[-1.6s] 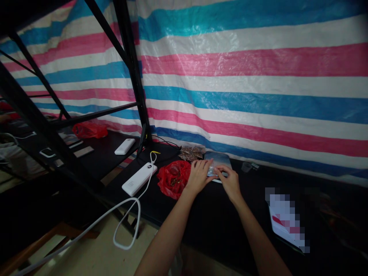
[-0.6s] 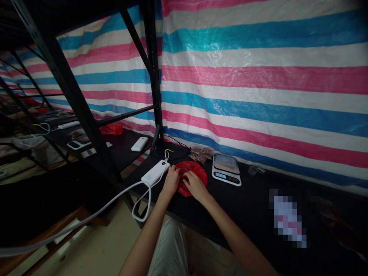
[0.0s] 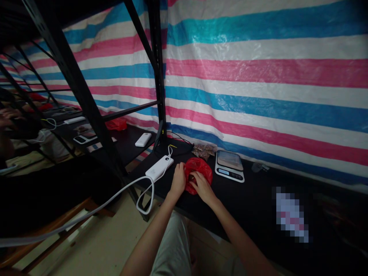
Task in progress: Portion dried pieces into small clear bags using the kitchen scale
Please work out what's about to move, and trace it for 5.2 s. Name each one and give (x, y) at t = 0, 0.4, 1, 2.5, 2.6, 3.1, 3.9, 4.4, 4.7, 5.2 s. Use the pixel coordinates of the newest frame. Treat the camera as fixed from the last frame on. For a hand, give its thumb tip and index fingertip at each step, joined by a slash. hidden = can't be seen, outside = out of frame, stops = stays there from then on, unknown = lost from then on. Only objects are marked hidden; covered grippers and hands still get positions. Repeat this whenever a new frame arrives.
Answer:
red plastic bag: (197, 174) (197, 174) (194, 172) (190, 170) (190, 170) (190, 170) (190, 170) (190, 170) (190, 170) (194, 174)
small clear bag: (229, 159) (229, 159) (229, 159) (236, 160) (237, 160) (239, 158) (239, 155) (239, 154) (236, 157) (230, 160)
left hand: (184, 170)/(187, 167) (187, 167)/(187, 166) (181, 167)/(182, 165) (235, 165)/(237, 156) (236, 166)/(238, 156) (244, 166)/(244, 156) (245, 162)/(241, 152) (241, 160)/(238, 150) (237, 161)/(235, 150) (199, 166)/(200, 160)
right hand: (191, 181)/(188, 175) (189, 183)/(188, 177) (195, 177)/(193, 178) (250, 161)/(248, 159) (251, 159)/(249, 158) (248, 153)/(246, 152) (244, 153)/(241, 151) (244, 149)/(240, 145) (244, 157)/(238, 154) (203, 179)/(201, 179)

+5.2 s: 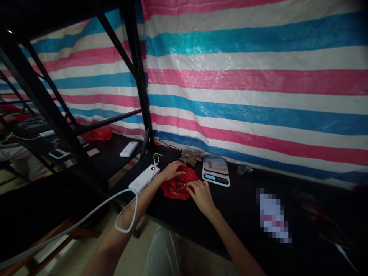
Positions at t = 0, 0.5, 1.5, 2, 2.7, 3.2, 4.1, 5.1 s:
left hand: (185, 173)/(186, 167) (184, 188)/(185, 185) (178, 194)/(181, 194) (176, 193)/(181, 194) (175, 193)/(177, 195) (176, 189)/(178, 188) (183, 181)/(184, 177) (180, 178)/(179, 179)
right hand: (189, 187)/(186, 187) (193, 191)/(190, 191) (197, 190)/(195, 190) (189, 188)/(184, 188) (190, 188)/(187, 187) (191, 187)/(187, 185) (192, 184)/(187, 181) (195, 183)/(191, 183)

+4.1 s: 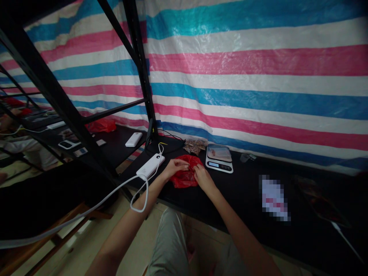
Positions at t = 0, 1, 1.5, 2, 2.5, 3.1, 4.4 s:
left hand: (188, 168)/(188, 164) (185, 166)/(184, 166) (185, 166)/(184, 166) (188, 165)/(188, 166) (183, 166)/(180, 166) stops
right hand: (196, 172)/(191, 168) (199, 171)/(195, 170) (201, 168)/(199, 168) (186, 168)/(184, 168) (194, 165)/(193, 165) (195, 163)/(190, 158) (192, 164)/(192, 163)

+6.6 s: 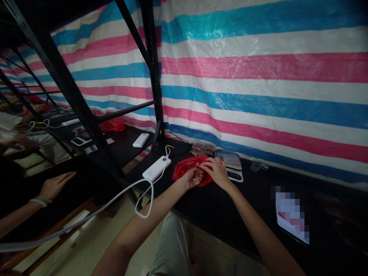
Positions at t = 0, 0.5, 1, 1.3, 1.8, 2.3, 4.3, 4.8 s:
handful of dried pieces: (195, 176) (186, 175) (186, 174) (186, 175) (184, 174) (184, 174) (186, 180) (184, 182)
left hand: (200, 169)/(199, 171) (190, 169)/(186, 170) (190, 170)/(186, 171) (190, 169)/(186, 171) (188, 166)/(190, 169) (189, 168)/(186, 172) (190, 170)/(187, 174) (188, 174)/(184, 178)
right hand: (202, 166)/(200, 165) (207, 166)/(207, 168) (206, 168)/(207, 169) (205, 168)/(205, 169) (208, 159)/(208, 158) (196, 166)/(193, 166) (188, 173)/(185, 172) (194, 176)/(193, 175)

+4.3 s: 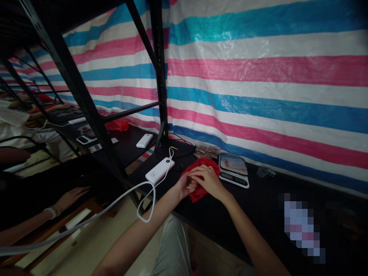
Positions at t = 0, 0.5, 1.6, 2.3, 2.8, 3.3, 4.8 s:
right hand: (192, 176)/(189, 175) (197, 179)/(196, 179) (202, 173)/(198, 173) (200, 182)/(200, 184) (201, 183)/(199, 185) (199, 176)/(198, 175) (187, 182)/(186, 182)

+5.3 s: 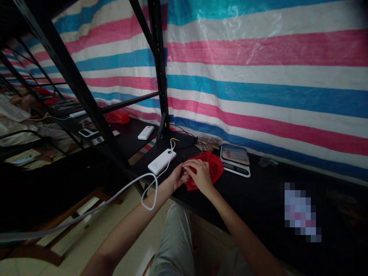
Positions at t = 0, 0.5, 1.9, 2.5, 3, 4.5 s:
left hand: (188, 162)/(186, 170) (187, 172)/(186, 180) (178, 184)/(175, 190) (183, 166)/(179, 173) (195, 166)/(190, 171) (187, 177)/(184, 181)
right hand: (186, 167)/(184, 166) (189, 177)/(187, 175) (191, 174)/(190, 174) (196, 165)/(195, 165) (195, 169)/(191, 167) (210, 177)/(207, 171)

